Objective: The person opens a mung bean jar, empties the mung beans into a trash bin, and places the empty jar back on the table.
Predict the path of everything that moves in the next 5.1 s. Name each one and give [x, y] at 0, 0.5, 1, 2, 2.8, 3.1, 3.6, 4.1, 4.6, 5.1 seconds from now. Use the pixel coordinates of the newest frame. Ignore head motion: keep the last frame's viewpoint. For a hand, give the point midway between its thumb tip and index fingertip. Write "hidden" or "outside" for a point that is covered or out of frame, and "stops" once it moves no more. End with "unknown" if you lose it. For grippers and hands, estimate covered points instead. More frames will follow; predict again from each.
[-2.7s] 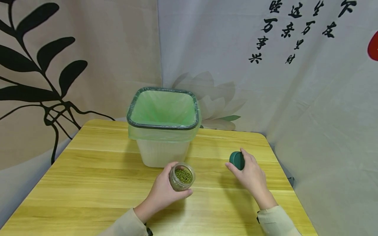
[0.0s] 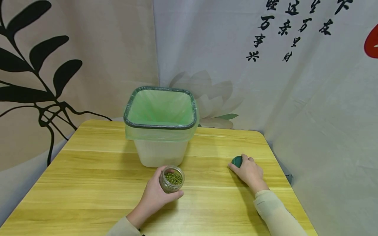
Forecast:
clear mung bean jar: [172, 179] [172, 180] [172, 180] [172, 180] [171, 180] [171, 180] [169, 178] [164, 178] [163, 178] [160, 178]

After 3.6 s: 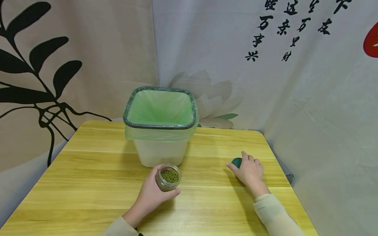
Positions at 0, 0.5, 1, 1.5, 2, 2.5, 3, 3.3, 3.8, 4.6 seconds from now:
clear mung bean jar: [168, 178] [164, 178] [163, 178] [159, 178] [151, 175] [145, 172] [143, 170] [142, 169] [139, 166] [130, 158]
left hand: [170, 177] [166, 177] [165, 176] [162, 176] [154, 173] [148, 170] [146, 167] [145, 166] [143, 163] [134, 155]
right hand: [232, 157] [231, 156] [231, 158] [227, 158] [219, 157] [213, 155] [213, 154] [212, 154] [211, 153] [204, 147]

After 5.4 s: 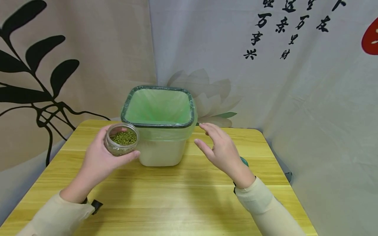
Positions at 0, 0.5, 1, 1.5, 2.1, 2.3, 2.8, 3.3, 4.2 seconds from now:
clear mung bean jar: [122, 140] [121, 136] [120, 136] [116, 126] [118, 109] [119, 106] [121, 98] [125, 95] [133, 91]
left hand: [126, 139] [127, 136] [126, 136] [123, 127] [124, 111] [125, 108] [125, 100] [129, 96] [133, 92]
right hand: [194, 134] [192, 128] [186, 118] [181, 122] [177, 128] stops

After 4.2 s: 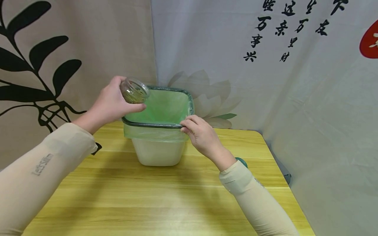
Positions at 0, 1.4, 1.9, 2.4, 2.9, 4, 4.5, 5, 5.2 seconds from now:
clear mung bean jar: [133, 91] [140, 91] [141, 91] [142, 92] [143, 93] [146, 93] stops
left hand: [134, 92] [139, 92] [139, 92] [139, 94] [140, 93] stops

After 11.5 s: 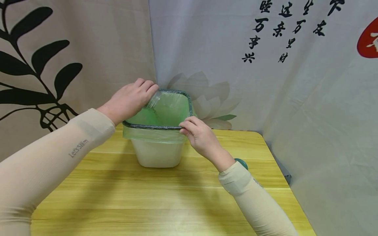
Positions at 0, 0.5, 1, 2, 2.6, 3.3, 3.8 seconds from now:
left hand: [147, 91] [148, 92] [147, 94] [150, 95] [153, 99] [154, 102] [153, 102]

